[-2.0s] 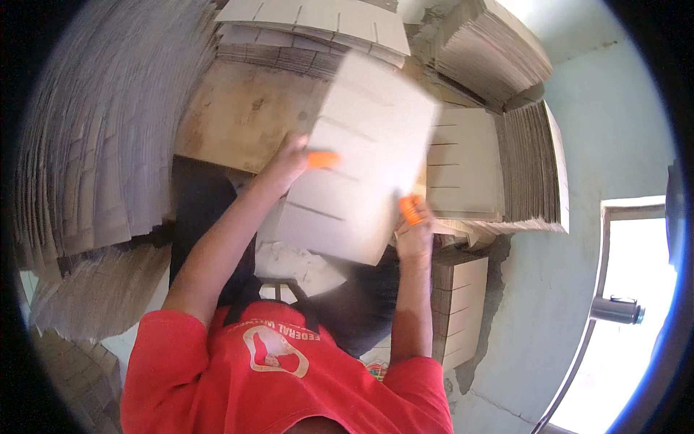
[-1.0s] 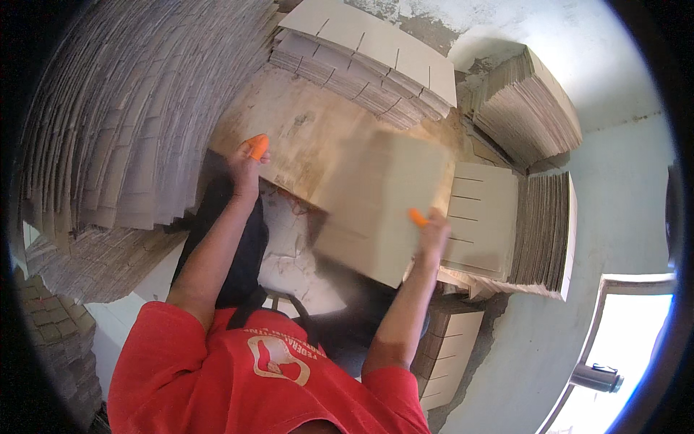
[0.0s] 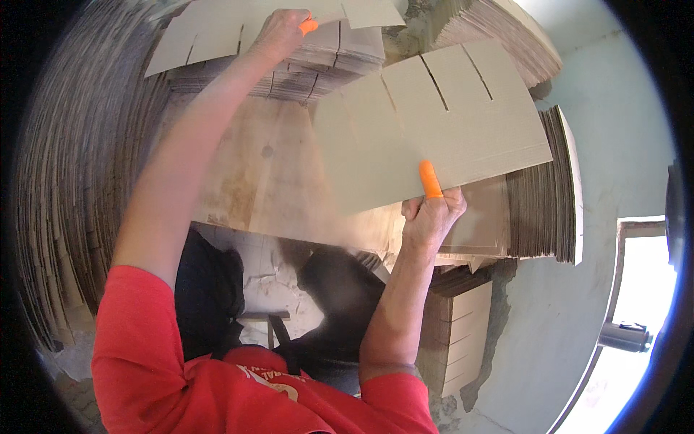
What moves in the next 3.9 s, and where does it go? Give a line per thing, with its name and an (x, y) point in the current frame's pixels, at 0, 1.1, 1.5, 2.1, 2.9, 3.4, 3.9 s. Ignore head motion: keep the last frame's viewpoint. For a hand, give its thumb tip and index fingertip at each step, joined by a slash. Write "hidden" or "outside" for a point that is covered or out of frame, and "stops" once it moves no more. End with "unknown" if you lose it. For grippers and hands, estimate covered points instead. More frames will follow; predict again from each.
short slotted cardboard sheet: (432, 128) (463, 118) (455, 122) (433, 106) (440, 112) (442, 105) (426, 117)
long slotted cardboard strip: (260, 24) (262, 91) (256, 113) (265, 175) (267, 171) (270, 190) hidden
long slotted cardboard strip: hidden (275, 29) (275, 29) (261, 29) (263, 46) (264, 93) (267, 165)
left hand: (302, 31)/(309, 27) (313, 132)/(322, 122) (308, 167)/(317, 156) (317, 53)/(316, 26) (312, 58)/(321, 47) (319, 118)/(318, 110) (333, 204)/(339, 179)
right hand: (431, 177)/(425, 170) (429, 182)/(421, 175) (419, 189)/(419, 176) (391, 180)/(390, 164) (386, 184)/(388, 177) (393, 171)/(394, 167) (400, 181)/(396, 169)

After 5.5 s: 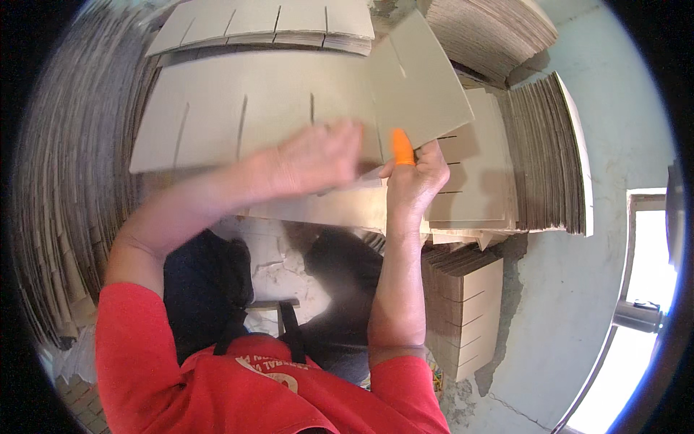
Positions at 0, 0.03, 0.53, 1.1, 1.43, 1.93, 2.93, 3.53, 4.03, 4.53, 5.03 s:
short slotted cardboard sheet: (418, 87) (420, 91) (407, 87) (406, 84) (406, 82) (405, 80) (400, 144) (394, 137) (389, 156) stops
long slotted cardboard strip: hidden hidden hidden hidden hidden hidden (294, 198) (306, 178) (302, 185) stops
long slotted cardboard strip: hidden hidden hidden hidden hidden hidden (280, 189) (290, 171) (297, 162) (298, 166) (215, 266)
long slotted cardboard strip: (266, 111) (264, 125) (282, 133) (281, 132) (286, 149) (245, 194) (289, 152) (292, 139) (297, 128) (295, 130) (222, 202)
long slotted cardboard strip: (266, 18) (266, 18) (252, 21) (241, 22) (255, 41) (234, 57) (303, 111) (293, 100) (278, 96) stops
short slotted cardboard sheet: (477, 168) (477, 168) (477, 168) (477, 168) (477, 168) (477, 168) (477, 168) (477, 168) (477, 168) (464, 158) (522, 132)
left hand: (324, 146)/(329, 129) (331, 163)/(336, 144) (276, 32)/(279, 15) (297, 14)/(312, 1) (311, 41)/(323, 27) (315, 64)/(317, 57) (262, 108)/(250, 63) (205, 122)/(215, 115) (204, 113)/(203, 108) (206, 128)/(212, 113) (271, 183)/(273, 158)
right hand: (394, 136)/(401, 130) (397, 137)/(405, 131) (390, 143)/(394, 140) (393, 148)/(393, 152) (386, 143)/(393, 145) (381, 146)/(438, 111) (377, 80)/(373, 65) (437, 204)/(444, 168) (459, 197)/(483, 174) (500, 189)/(510, 179) (559, 180)/(583, 154)

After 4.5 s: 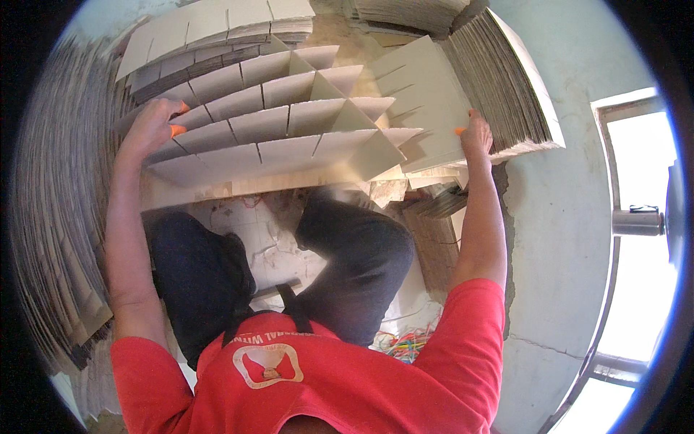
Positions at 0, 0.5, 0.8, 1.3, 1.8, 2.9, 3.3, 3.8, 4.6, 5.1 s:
long slotted cardboard strip: (276, 155) (276, 155) (273, 170) (264, 178) (264, 178) (264, 178) (264, 178) (264, 178) (264, 178) (258, 180)
long slotted cardboard strip: (266, 125) (215, 142) stops
long slotted cardboard strip: (258, 98) (205, 129) (205, 129) (215, 118) (225, 119) (207, 108) stops
long slotted cardboard strip: (249, 73) (249, 73) (249, 73) (249, 73) (249, 73) (204, 84) (202, 83) (186, 91) stops
short slotted cardboard sheet: (421, 103) (445, 47) (348, 82) (343, 73) (310, 106) (269, 119) (266, 114) (280, 126) (273, 124) (273, 124)
short slotted cardboard sheet: hidden (389, 106) (389, 106) (389, 106) (389, 106) (389, 106) (389, 106) (389, 106) (436, 90) (234, 144)
left hand: (183, 123)/(186, 109) (246, 148)/(244, 127) (256, 159)/(254, 152) (239, 119)/(240, 109) (245, 128)/(237, 124) (205, 74)/(210, 68) (207, 72)/(208, 64) (213, 83)/(210, 63) (199, 178)/(191, 155) (233, 184)/(230, 171)
right hand: (464, 127)/(471, 115) (501, 86)/(517, 59) (447, 102)/(459, 56) (432, 96)/(447, 52) (398, 122)/(401, 78) (355, 142)/(338, 100) (337, 126)/(314, 80) (353, 132)/(349, 98) (484, 119)/(497, 109) (384, 104)/(393, 32)

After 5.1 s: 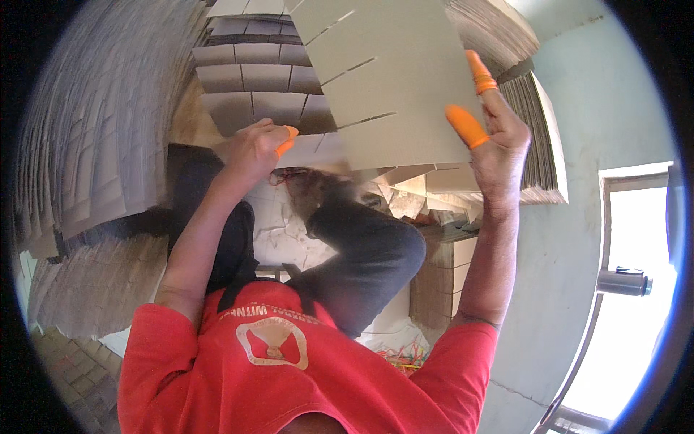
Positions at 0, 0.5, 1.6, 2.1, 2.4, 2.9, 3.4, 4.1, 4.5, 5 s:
short slotted cardboard sheet: (385, 81) (344, 75) (314, 76) (323, 96) (326, 99) (320, 100) stops
short slotted cardboard sheet: hidden hidden (462, 136) (462, 136) (462, 136) (462, 136) (462, 136) (460, 137) (480, 131) (468, 56)
left hand: (289, 143)/(291, 131) (289, 136)/(292, 132) (292, 130)/(297, 127) (294, 129)/(295, 122) (296, 126)/(300, 116) (311, 129)/(320, 98) (314, 154)/(339, 106) (294, 236)/(304, 220) (299, 194)/(306, 177) (256, 131)/(256, 107)
right hand: (450, 111)/(469, 66) (403, 97)/(414, 55) (362, 111)/(349, 72) (342, 129)/(360, 108) (330, 164)/(338, 156) (340, 196)/(343, 190) (470, 168)/(478, 159) (485, 169)/(494, 166) (515, 153)/(519, 153) (513, 94)/(531, 75)

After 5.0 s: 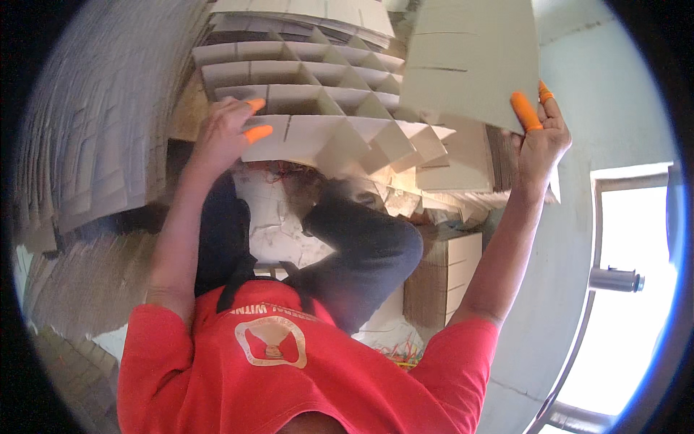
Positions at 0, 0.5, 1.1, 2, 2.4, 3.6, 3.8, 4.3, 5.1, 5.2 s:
long slotted cardboard strip: (309, 139) (290, 144) (289, 142) (288, 130) (320, 132) hidden hidden hidden hidden hidden
long slotted cardboard strip: (293, 100) (293, 100) (293, 100) (293, 100) (315, 102) hidden hidden hidden hidden hidden
long slotted cardboard strip: (284, 74) (284, 74) (284, 74) (284, 74) (305, 74) hidden hidden hidden hidden hidden
long slotted cardboard strip: (273, 51) (273, 51) (273, 51) (273, 51) (294, 49) hidden hidden hidden hidden hidden
short slotted cardboard sheet: (472, 60) (316, 67) (297, 79) (276, 89) (258, 68) hidden hidden hidden hidden hidden
short slotted cardboard sheet: (461, 161) (461, 161) (461, 161) (461, 161) (461, 161) (454, 138) (462, 136) (499, 125) (500, 68) (488, 64)
left hand: (261, 125)/(263, 101) (270, 128)/(272, 121) (275, 128)/(276, 121) (263, 114)/(270, 106) (275, 121)/(298, 82) outside unknown
right hand: (513, 98)/(530, 80) (379, 86)/(385, 38) (343, 98)/(338, 61) (310, 127)/(292, 107) (359, 62)/(378, 44) (478, 169)/(489, 161) (489, 169)/(497, 164) (491, 169)/(487, 159) (466, 111)/(472, 105) (460, 102)/(465, 96)

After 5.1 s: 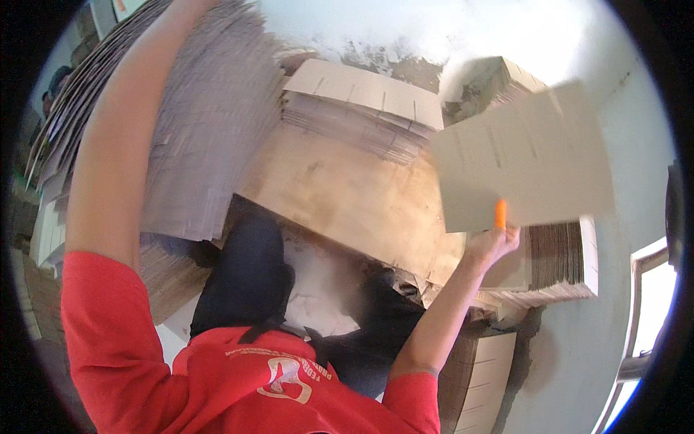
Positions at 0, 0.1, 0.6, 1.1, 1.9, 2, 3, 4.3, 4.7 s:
short slotted cardboard sheet: (520, 163) (509, 162) (478, 165) (459, 169) (478, 170) (478, 170) (478, 164) (467, 157) (469, 158)
long slotted cardboard strip: (367, 90) (367, 90) (369, 93) (363, 93) (355, 125) (355, 125) (340, 181) (348, 200) (350, 200)
long slotted cardboard strip: hidden hidden hidden hidden hidden hidden (385, 103) (356, 114) (356, 119)
left hand: outside (296, 18)/(303, 1) (383, 116)/(391, 105) (378, 98)/(381, 94) (384, 149)/(390, 145) (384, 149)/(390, 144) (407, 206)/(416, 181) (388, 126)/(390, 122) (384, 137)/(391, 128)
right hand: (499, 209)/(506, 202) (494, 200)/(500, 194) (464, 207)/(459, 212) (456, 205)/(454, 208) (461, 214)/(458, 199) (460, 212)/(458, 199) (438, 206)/(440, 205) (426, 196)/(430, 205) (437, 209)/(433, 195)

